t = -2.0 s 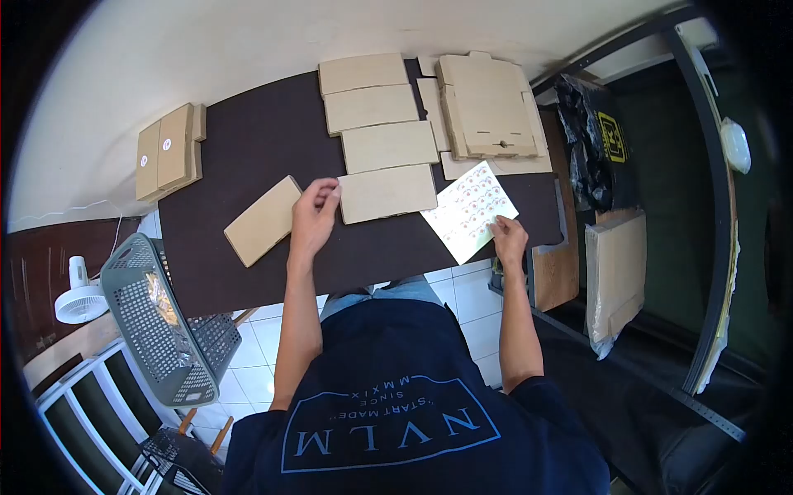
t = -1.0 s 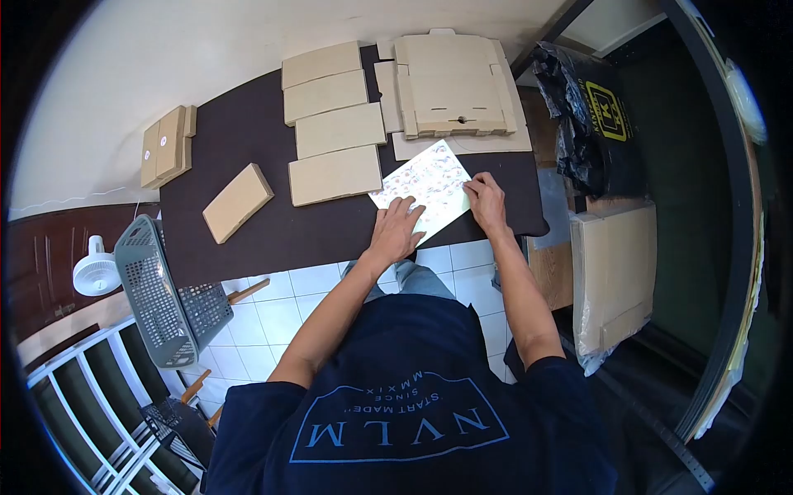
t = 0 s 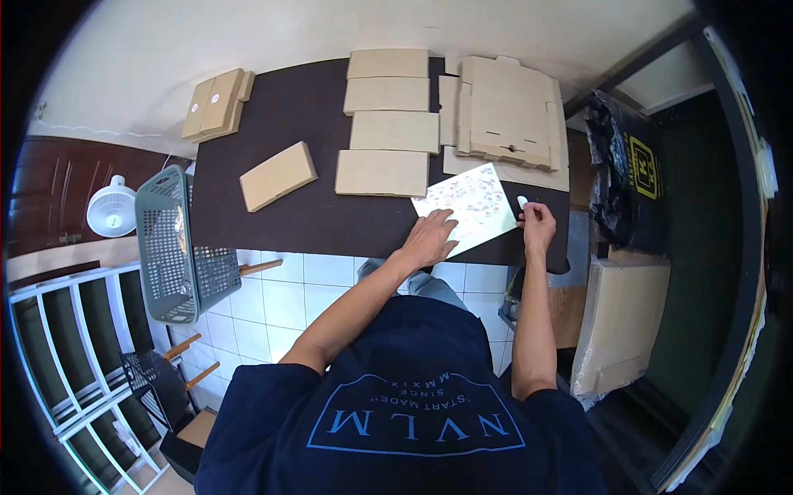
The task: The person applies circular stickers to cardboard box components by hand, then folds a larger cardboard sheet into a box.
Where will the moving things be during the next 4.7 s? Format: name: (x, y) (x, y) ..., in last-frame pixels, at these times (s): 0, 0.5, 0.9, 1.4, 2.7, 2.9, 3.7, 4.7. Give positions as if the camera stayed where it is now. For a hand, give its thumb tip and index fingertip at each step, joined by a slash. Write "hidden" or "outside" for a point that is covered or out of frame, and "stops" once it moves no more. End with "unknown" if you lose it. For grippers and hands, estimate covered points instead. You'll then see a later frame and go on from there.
round white sticker: (523, 202) (389, 168) (369, 156) (371, 155) (376, 161) stops
left hand: (454, 243)/(455, 223) (371, 195)/(372, 189) (356, 175)/(360, 164) (360, 175)/(370, 157) (363, 177)/(369, 157) (362, 178)/(371, 163) (362, 178)/(371, 162) (362, 170)/(367, 156)
right hand: (528, 205)/(525, 205) (395, 175)/(398, 174) (376, 167)/(379, 165) (375, 170)/(377, 165) (386, 163)/(390, 163) (384, 164)/(389, 162) (391, 166)/(404, 169) (402, 162)/(414, 168)

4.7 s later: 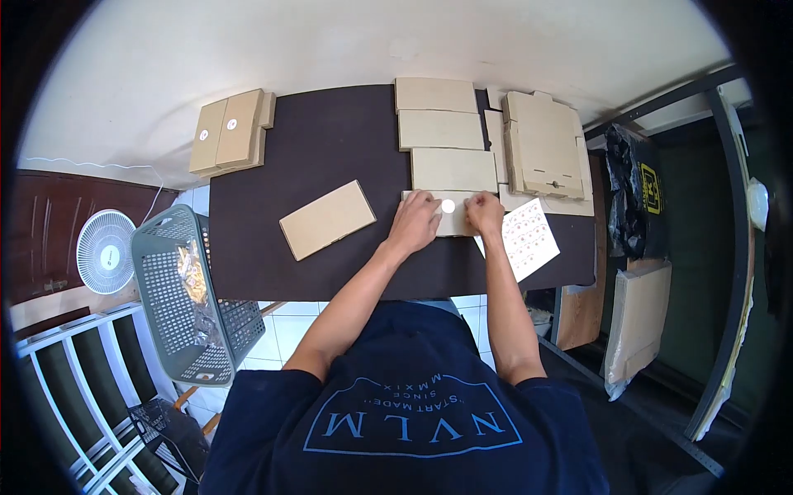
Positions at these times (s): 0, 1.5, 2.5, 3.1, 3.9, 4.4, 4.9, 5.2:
small brown cardboard box: (450, 213) (221, 118) (229, 110) stops
small brown cardboard box: (327, 219) (327, 219) (327, 219) (327, 219) (346, 220) (431, 239) stops
round white sticker: (447, 205) (219, 110) (225, 104) stops
left hand: (436, 214)/(439, 199) (199, 135)/(191, 138) (201, 118)/(212, 128) (186, 166)/(188, 162) (368, 238)/(370, 181) (464, 266)/(475, 220) (496, 304)/(510, 278) (500, 301)/(506, 276)
right hand: (462, 201)/(473, 206) (244, 113)/(260, 105) (249, 99)/(262, 106) (376, 152)/(375, 161) (551, 244)/(552, 241) (547, 244)/(548, 237) (549, 240)/(549, 236) (553, 237)/(550, 236)

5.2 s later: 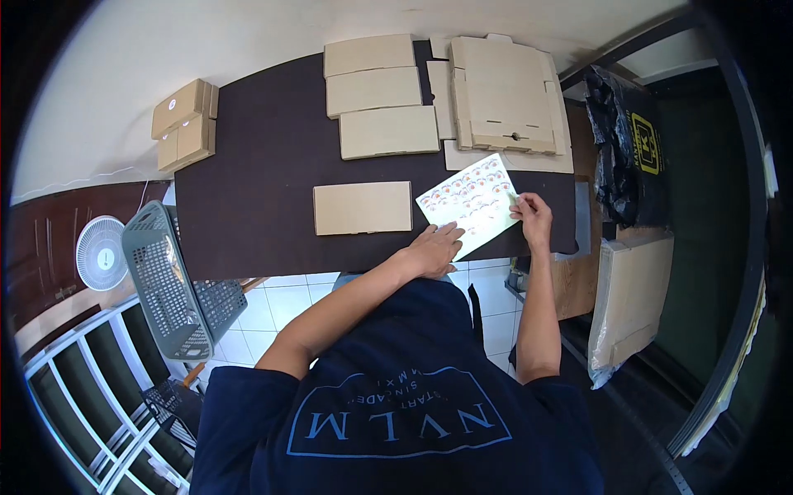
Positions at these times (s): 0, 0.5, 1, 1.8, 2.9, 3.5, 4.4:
small brown cardboard box: (362, 208) (362, 208) (359, 206) (359, 207) (359, 207) (359, 206) (205, 162)
round white sticker: (514, 200) (424, 206) (355, 195) (355, 195) (356, 197) (357, 198) (198, 154)
left hand: (449, 272)/(458, 244) (363, 221)/(367, 212) (346, 215)/(347, 193) (346, 218)/(349, 194) (350, 224)/(354, 197) (347, 226)/(354, 206) (176, 189)/(171, 186)
right hand: (518, 198)/(515, 197) (428, 206)/(426, 203) (364, 203)/(362, 198) (360, 206)/(360, 203) (364, 210)/(361, 193) (369, 218)/(369, 205) (319, 193)/(319, 182)

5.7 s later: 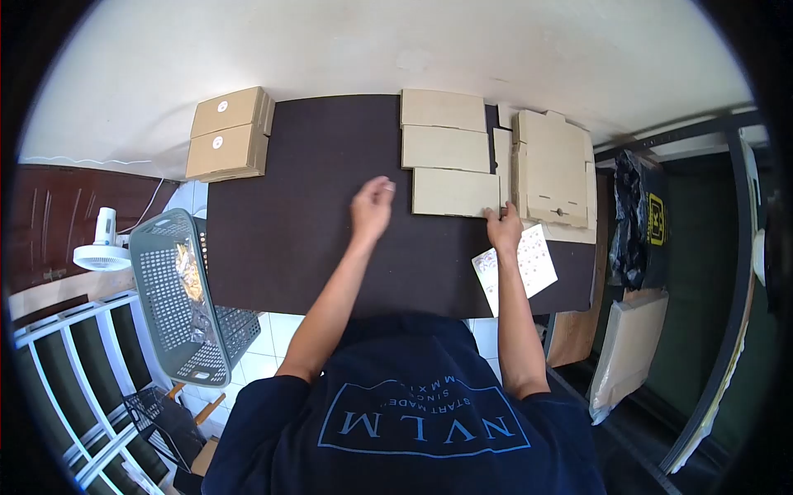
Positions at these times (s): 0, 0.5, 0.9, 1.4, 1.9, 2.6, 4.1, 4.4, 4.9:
small brown cardboard box: (456, 193) (405, 247) (404, 253) stops
white sheet of round stickers: (520, 267) (520, 267) (517, 269) (516, 269) (517, 268) (512, 259) (504, 261) stops
left hand: (388, 184)/(385, 179) (366, 252)/(358, 248) (375, 241)/(367, 231) (486, 314)/(501, 296) (494, 308)/(507, 292) (477, 301)/(489, 279) (394, 270)/(390, 241) (395, 269)/(395, 246) (394, 269)/(398, 249)
right hand: (488, 210)/(506, 203) (441, 269)/(448, 266) (523, 279)/(525, 274) (530, 285)/(533, 281) (526, 287)/(527, 287) (511, 284)/(511, 284) (405, 247)/(412, 247) (405, 247)/(411, 247) (406, 244)/(415, 237)

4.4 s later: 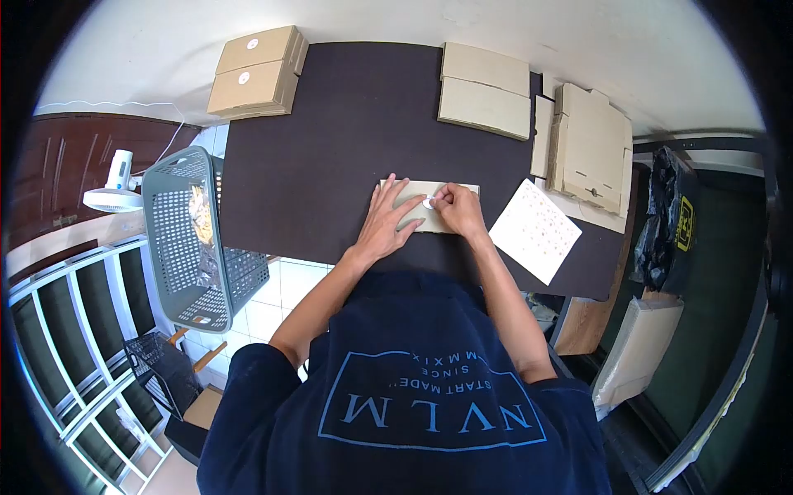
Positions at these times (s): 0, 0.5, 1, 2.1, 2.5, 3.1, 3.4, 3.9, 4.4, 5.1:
small brown cardboard box: (429, 207) (429, 206) (429, 206) (428, 207) (424, 197) (216, 98) (208, 87) (210, 70) (217, 69) (217, 69)
small brown cardboard box: (484, 108) (484, 108) (484, 108) (484, 108) (484, 108) (484, 108) (484, 108) (484, 108) (484, 107) (464, 141)
round white sticker: (429, 202) (429, 202) (429, 201) (429, 202) (427, 195) (208, 95) (202, 84) (204, 68) stops
left hand: (419, 222)/(423, 197) (419, 221)/(426, 201) (419, 221)/(425, 201) (410, 220)/(415, 207) (390, 211)/(373, 189) (200, 132)/(205, 131) (205, 108)/(206, 113) (212, 88)/(211, 112) (211, 98)/(215, 118) (427, 135)/(414, 132)
right hand: (433, 200)/(439, 201) (434, 198)/(444, 192) (434, 200)/(449, 195) (450, 199)/(458, 195) (464, 205)/(478, 192) (456, 185)/(456, 176) (473, 188)/(472, 184) (491, 184)/(489, 184) (516, 124)/(537, 129) (493, 167)/(507, 162)

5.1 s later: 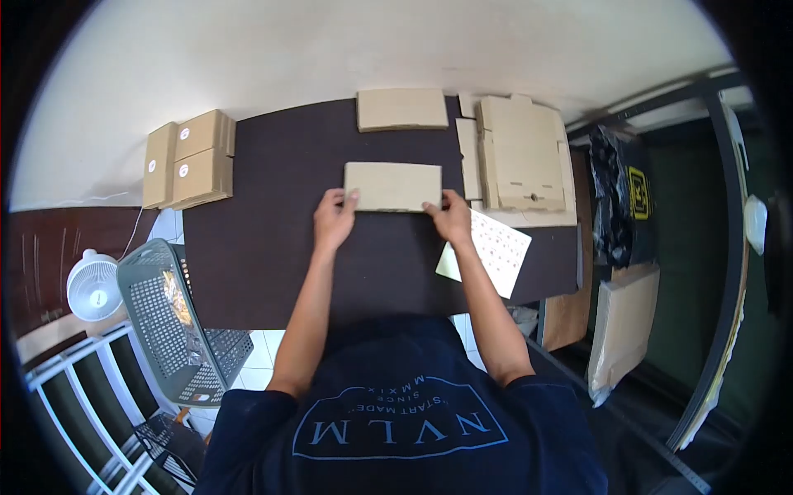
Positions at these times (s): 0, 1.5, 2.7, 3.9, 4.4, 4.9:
small brown cardboard box: (393, 187) (369, 256) stops
round white sticker: hidden hidden hidden (413, 257) (380, 263) (371, 254)
left hand: (354, 193)/(344, 191) (453, 291)/(462, 272) (449, 292)/(462, 268) (403, 258)/(405, 254) (350, 271)/(351, 266) (358, 276)/(360, 256)
right hand: (425, 205)/(439, 195) (474, 276)/(482, 272) (487, 271)/(487, 273) (420, 264)/(424, 256) (381, 262)/(388, 262) (371, 249)/(379, 250)

